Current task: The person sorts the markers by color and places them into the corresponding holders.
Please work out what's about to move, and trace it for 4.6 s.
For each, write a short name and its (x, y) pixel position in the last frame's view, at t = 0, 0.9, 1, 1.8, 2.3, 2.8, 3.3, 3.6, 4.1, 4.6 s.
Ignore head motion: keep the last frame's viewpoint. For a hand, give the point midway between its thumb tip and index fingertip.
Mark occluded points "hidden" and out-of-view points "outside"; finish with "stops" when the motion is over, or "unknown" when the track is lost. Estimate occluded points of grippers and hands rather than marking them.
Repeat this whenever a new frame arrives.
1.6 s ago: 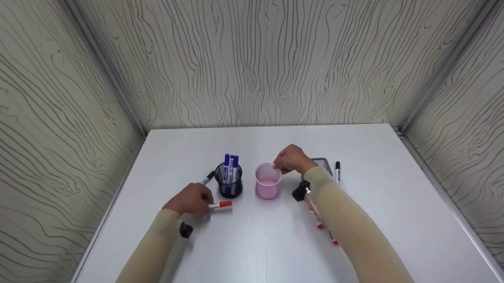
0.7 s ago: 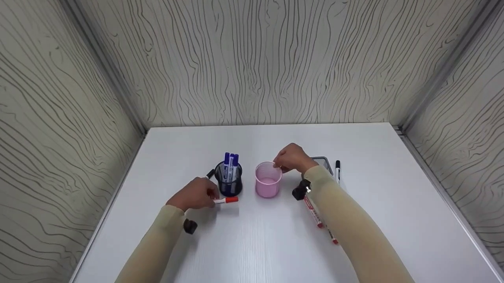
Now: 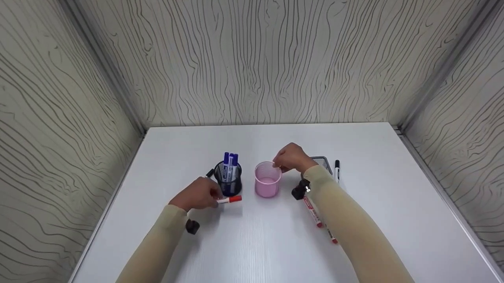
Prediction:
white marker with red cap: (222, 201) (228, 198) (229, 197) (242, 183) (248, 173) (247, 166) (253, 165) (257, 164) (260, 166) (264, 168)
left hand: (225, 210) (236, 208) (237, 208) (250, 193) (255, 182) (255, 176) (262, 175) (266, 173) (268, 173) (270, 171)

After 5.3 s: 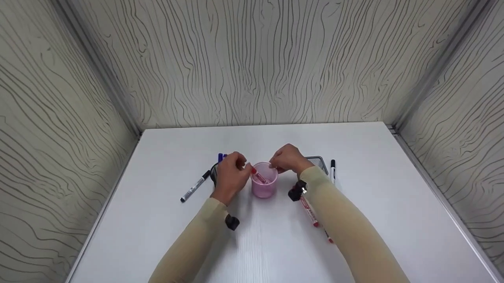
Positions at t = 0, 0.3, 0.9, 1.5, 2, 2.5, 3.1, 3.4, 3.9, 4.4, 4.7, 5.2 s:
left hand: (255, 171) (261, 182) (260, 178) stops
right hand: (276, 172) (276, 172) (277, 172) (295, 158) (309, 154) (326, 155) (333, 163) (334, 168) (332, 176) (328, 182) (324, 188) (321, 194)

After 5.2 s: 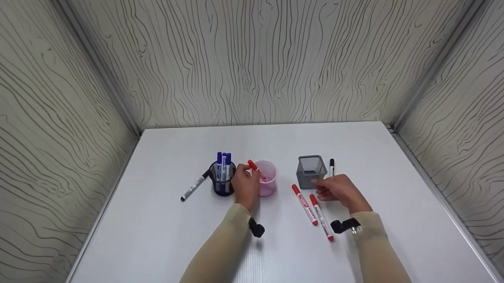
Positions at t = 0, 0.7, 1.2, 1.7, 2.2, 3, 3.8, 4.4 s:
right hand: (320, 193) (317, 198) (314, 201) (312, 204) (308, 207) (309, 213) (309, 213) (303, 207)

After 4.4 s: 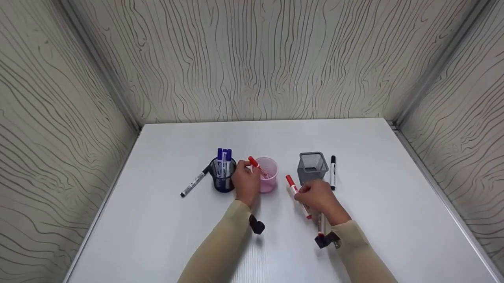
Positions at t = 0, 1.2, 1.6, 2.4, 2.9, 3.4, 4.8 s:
white marker with red cap: (298, 197) (295, 168) (290, 161) (279, 152) (274, 152) (272, 155) (263, 168)
right hand: (303, 204) (300, 174) (295, 168) (284, 159) (280, 159) (278, 162) (273, 169)

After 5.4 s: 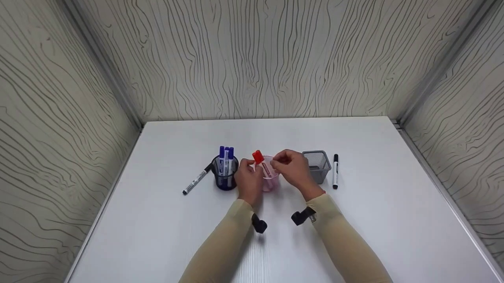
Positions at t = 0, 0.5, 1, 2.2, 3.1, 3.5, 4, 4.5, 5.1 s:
right hand: (279, 168) (280, 167) (281, 167) (292, 169) (309, 170) (320, 172) (335, 190) (334, 204) (332, 207)

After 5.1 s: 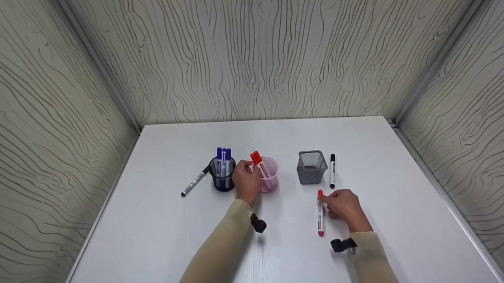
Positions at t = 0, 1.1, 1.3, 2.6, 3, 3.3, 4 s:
white marker with red cap: (320, 213) (322, 213) (322, 210) (309, 182) (295, 172) (287, 169) (276, 158)
right hand: (330, 206) (328, 211) (328, 207) (313, 179) (299, 169) (291, 166) (283, 153)

